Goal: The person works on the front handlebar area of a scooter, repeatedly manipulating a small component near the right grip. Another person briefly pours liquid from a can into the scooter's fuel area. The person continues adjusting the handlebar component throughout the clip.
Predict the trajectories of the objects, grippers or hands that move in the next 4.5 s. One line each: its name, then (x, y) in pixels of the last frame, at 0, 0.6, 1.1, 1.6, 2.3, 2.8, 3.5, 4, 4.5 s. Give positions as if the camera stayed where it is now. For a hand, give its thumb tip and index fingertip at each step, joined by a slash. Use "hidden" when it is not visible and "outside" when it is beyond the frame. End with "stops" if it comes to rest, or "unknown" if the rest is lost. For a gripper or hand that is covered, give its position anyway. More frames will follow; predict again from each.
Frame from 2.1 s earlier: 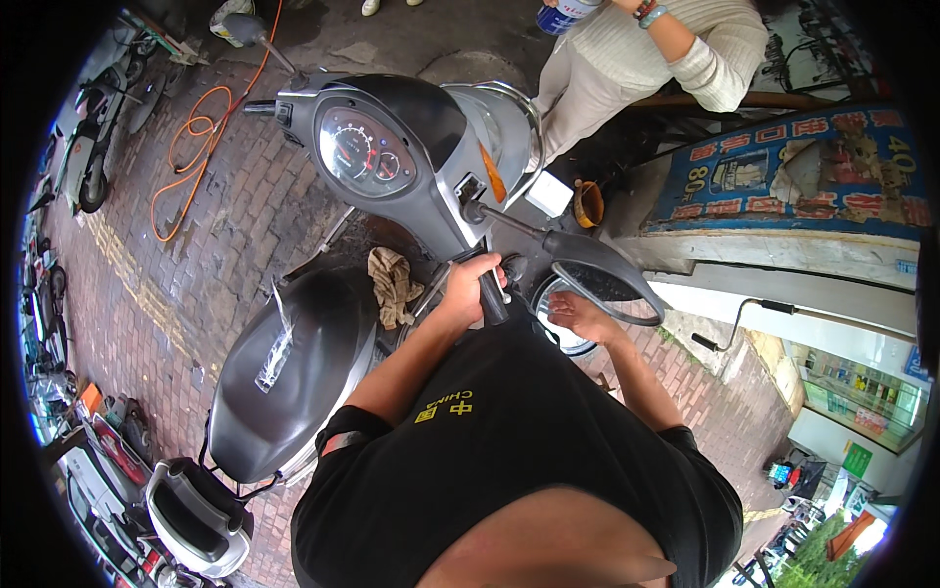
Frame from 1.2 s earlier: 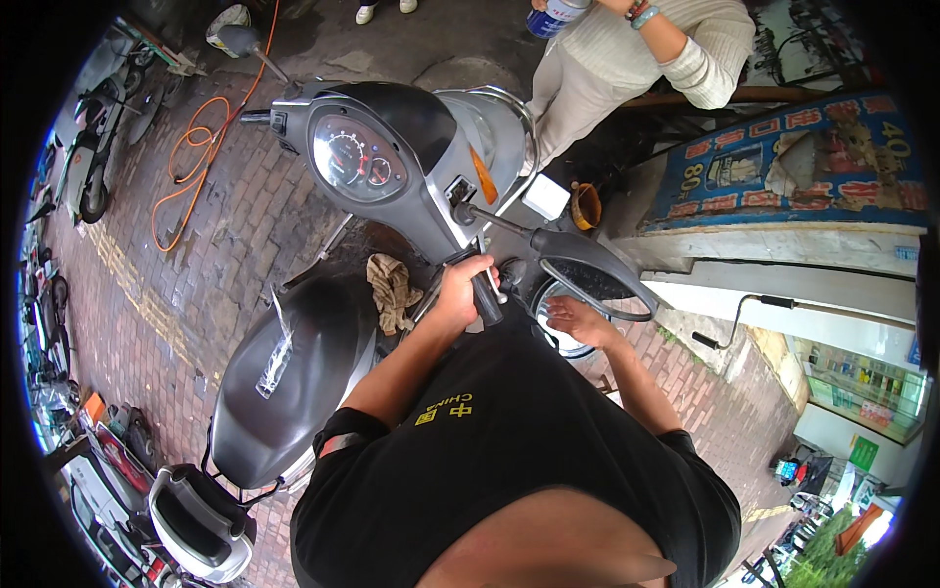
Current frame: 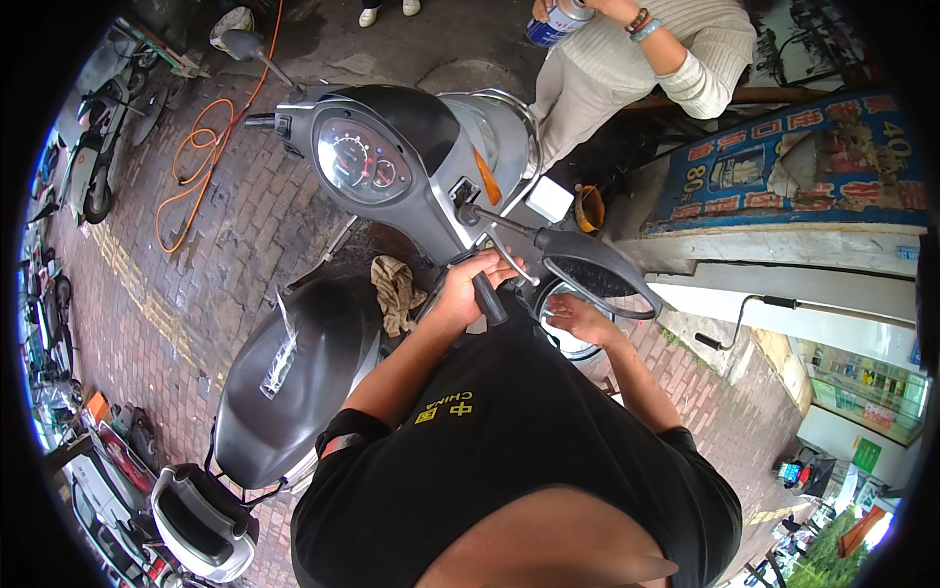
silver brake lever: (508, 259) (511, 256) (491, 273) (511, 255) (510, 255) (503, 266) (511, 256) (512, 256) (499, 271)

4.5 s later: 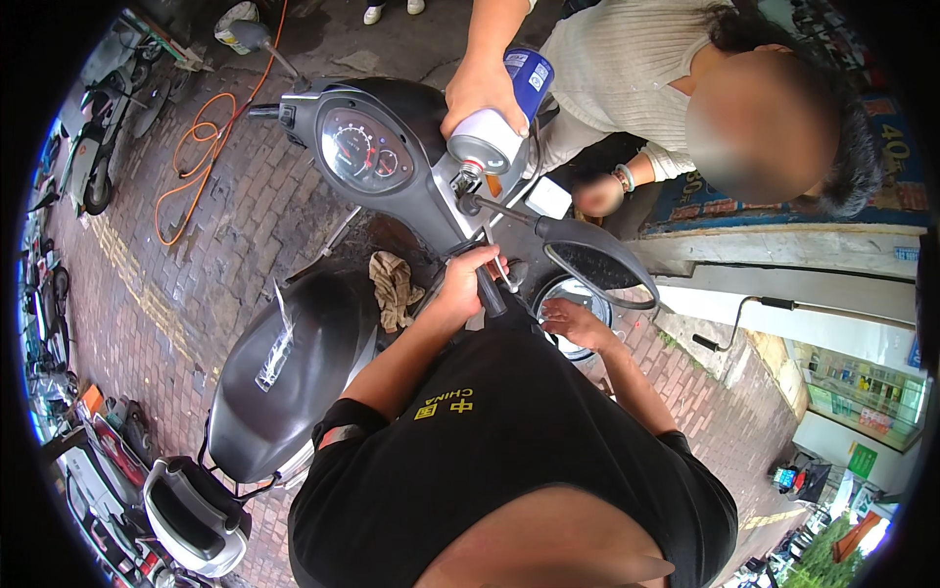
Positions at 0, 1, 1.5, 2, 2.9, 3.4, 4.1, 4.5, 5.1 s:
silver brake lever: (498, 265) (512, 249) (493, 267) (511, 250) (514, 248) (504, 254) (518, 250) stops
right hand: (546, 328)/(543, 306) (541, 325)/(540, 304) (541, 326)/(540, 306) (539, 322)/(538, 301) (536, 272)/(533, 266) (527, 284)/(527, 271) (540, 291)/(532, 274) (552, 278)/(541, 254) (551, 285)/(541, 254)

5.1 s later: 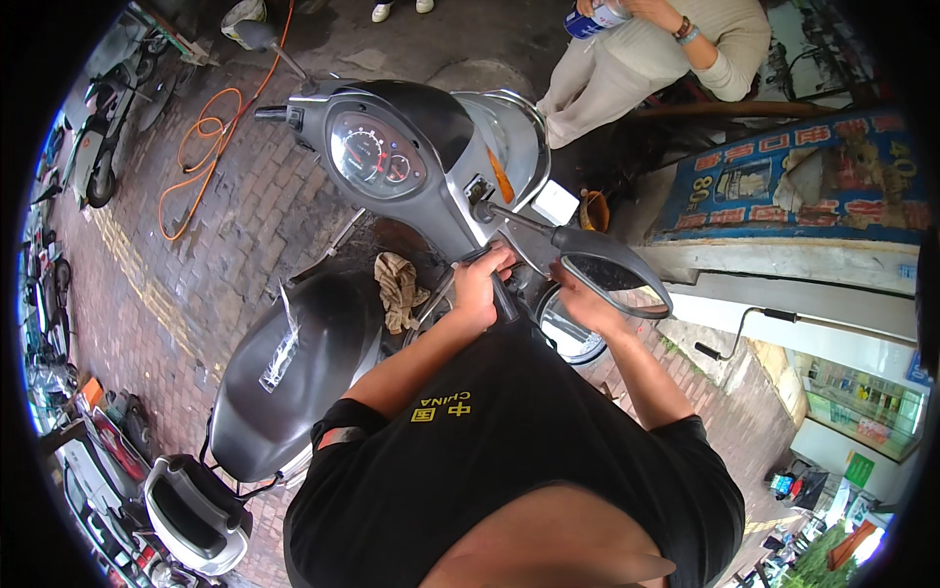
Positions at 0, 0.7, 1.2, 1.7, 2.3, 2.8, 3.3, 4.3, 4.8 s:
right hand: (559, 294)/(549, 262) (544, 309)/(526, 283) (541, 307)/(529, 282) (539, 305)/(535, 269) (539, 305)/(531, 276) (536, 301)/(531, 261) (535, 295)/(527, 267) (517, 301)/(515, 264) (516, 301)/(522, 249)

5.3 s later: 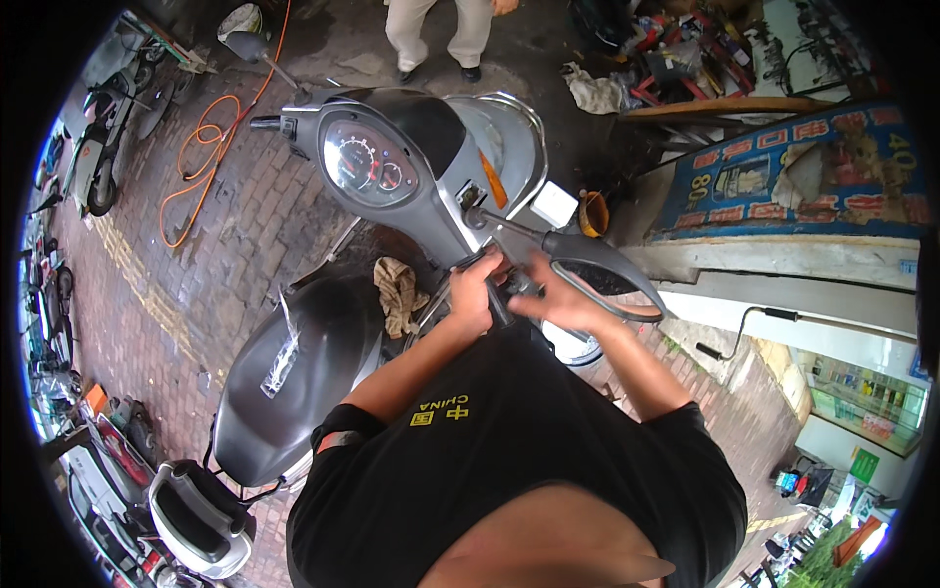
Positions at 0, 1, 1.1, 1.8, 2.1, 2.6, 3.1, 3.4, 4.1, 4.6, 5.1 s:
right hand: (505, 308)/(506, 268) (512, 308)/(519, 253) (513, 306)/(519, 253) (506, 316)/(524, 254) (489, 331)/(511, 261) (493, 319)/(518, 254) (493, 322)/(504, 264) (494, 329)/(510, 252) (495, 324)/(514, 253) (503, 310)/(507, 260) (507, 304)/(503, 259)

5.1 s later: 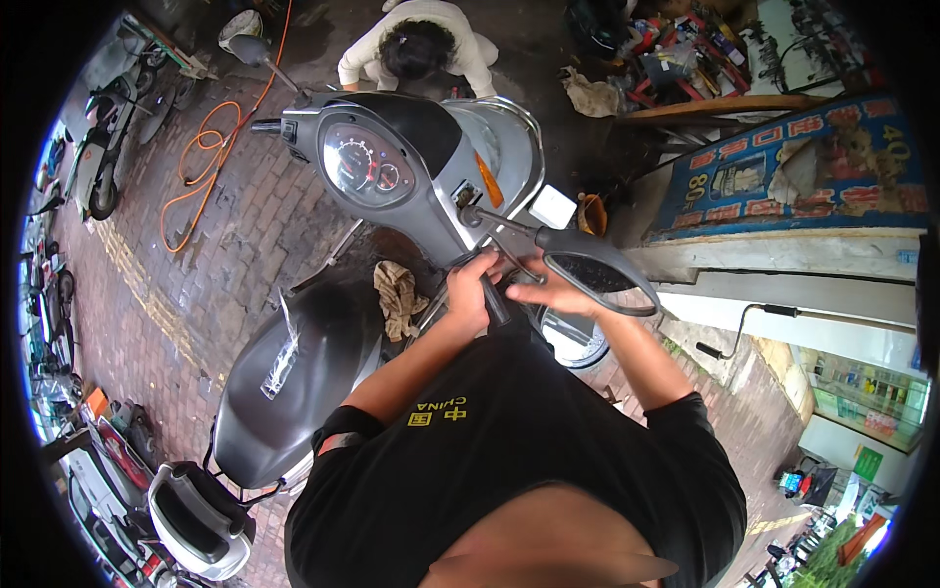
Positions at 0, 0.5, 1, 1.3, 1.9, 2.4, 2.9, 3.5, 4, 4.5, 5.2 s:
silver brake lever: (514, 260) (513, 262) (501, 276) (508, 259) (497, 268) (496, 269) (493, 270) (513, 258) (513, 265) (500, 279) (514, 265)
right hand: (502, 301)/(498, 258) (515, 296)/(498, 256) (508, 303)/(506, 262) (528, 282)/(520, 249) (504, 305)/(504, 264) (503, 311)/(494, 260) (507, 324)/(494, 255) (533, 302)/(521, 267) (543, 293)/(533, 266) (542, 307)/(541, 283) (538, 308)/(539, 279)

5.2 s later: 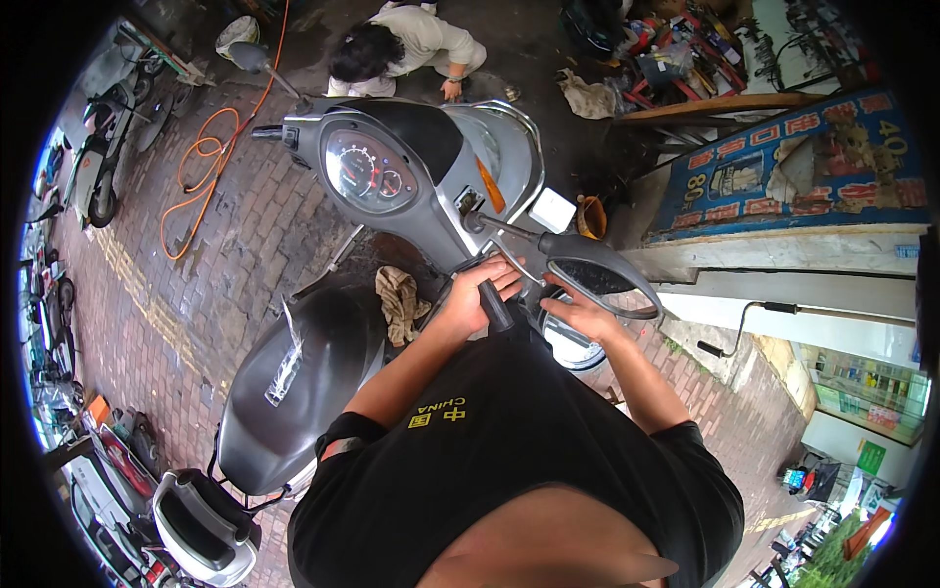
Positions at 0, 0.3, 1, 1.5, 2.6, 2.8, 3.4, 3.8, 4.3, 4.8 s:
silver brake lever: (519, 268) (511, 272) (512, 269) (508, 273) (511, 270) (499, 279) (513, 261) (499, 269) (500, 271) (505, 264)
right hand: (543, 310)/(543, 281) (550, 306)/(542, 297) (553, 310)/(555, 287) (551, 312)/(553, 288) (550, 311)/(554, 286) (550, 311)/(552, 289) (518, 280)/(520, 257) (494, 317)/(509, 259) stops

